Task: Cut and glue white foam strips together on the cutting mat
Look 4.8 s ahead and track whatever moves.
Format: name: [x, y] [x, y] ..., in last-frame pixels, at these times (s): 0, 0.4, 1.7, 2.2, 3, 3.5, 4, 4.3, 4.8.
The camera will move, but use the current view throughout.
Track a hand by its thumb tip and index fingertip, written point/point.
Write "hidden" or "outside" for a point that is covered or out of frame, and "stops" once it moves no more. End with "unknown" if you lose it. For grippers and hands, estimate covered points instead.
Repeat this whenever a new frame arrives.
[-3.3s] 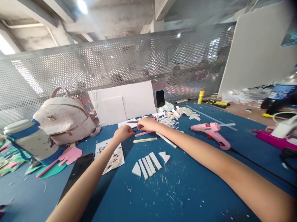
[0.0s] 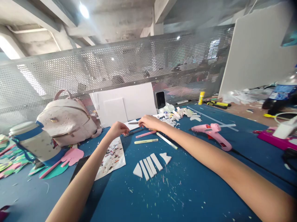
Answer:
left hand: [130, 130]/[130, 129] [130, 131]/[129, 130] [128, 132]/[127, 130] [127, 131]/[126, 129] [127, 132]/[126, 130] [127, 132]/[126, 130] [126, 131]/[125, 129] [122, 128]/[120, 126] [115, 124]/[113, 122]

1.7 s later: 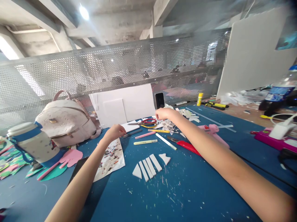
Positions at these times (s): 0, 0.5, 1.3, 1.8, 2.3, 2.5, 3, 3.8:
left hand: [127, 133]/[127, 131] [127, 132]/[125, 130] [126, 133]/[125, 131] [127, 133]/[125, 131] [126, 132]/[124, 130] [121, 129]/[119, 127] [114, 125]/[112, 123] [143, 124]/[143, 125]

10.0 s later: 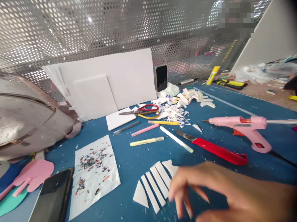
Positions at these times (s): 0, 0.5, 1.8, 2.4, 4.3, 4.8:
right hand: outside/[172, 198] [178, 219]/outside [183, 158]/[179, 161] [182, 158]/[181, 161] [195, 162]/[188, 161] unknown

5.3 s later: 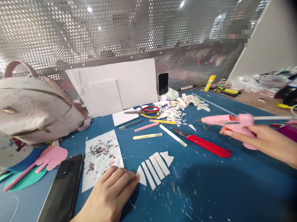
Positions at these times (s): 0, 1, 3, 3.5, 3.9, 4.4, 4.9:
pink hot glue gun: [213, 134] [159, 162] [159, 161] [158, 160] [159, 160] [159, 161] [154, 161]

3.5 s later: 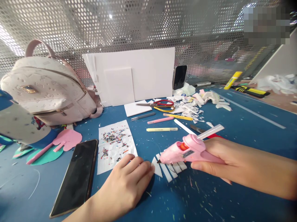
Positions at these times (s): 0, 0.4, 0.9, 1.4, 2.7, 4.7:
pink hot glue gun: [189, 152] [189, 152] [188, 154] [183, 152] hidden [274, 126]
right hand: [192, 166]/[196, 170] [195, 167]/[186, 159] [195, 171]/[179, 161] [185, 167]/[171, 158] unknown

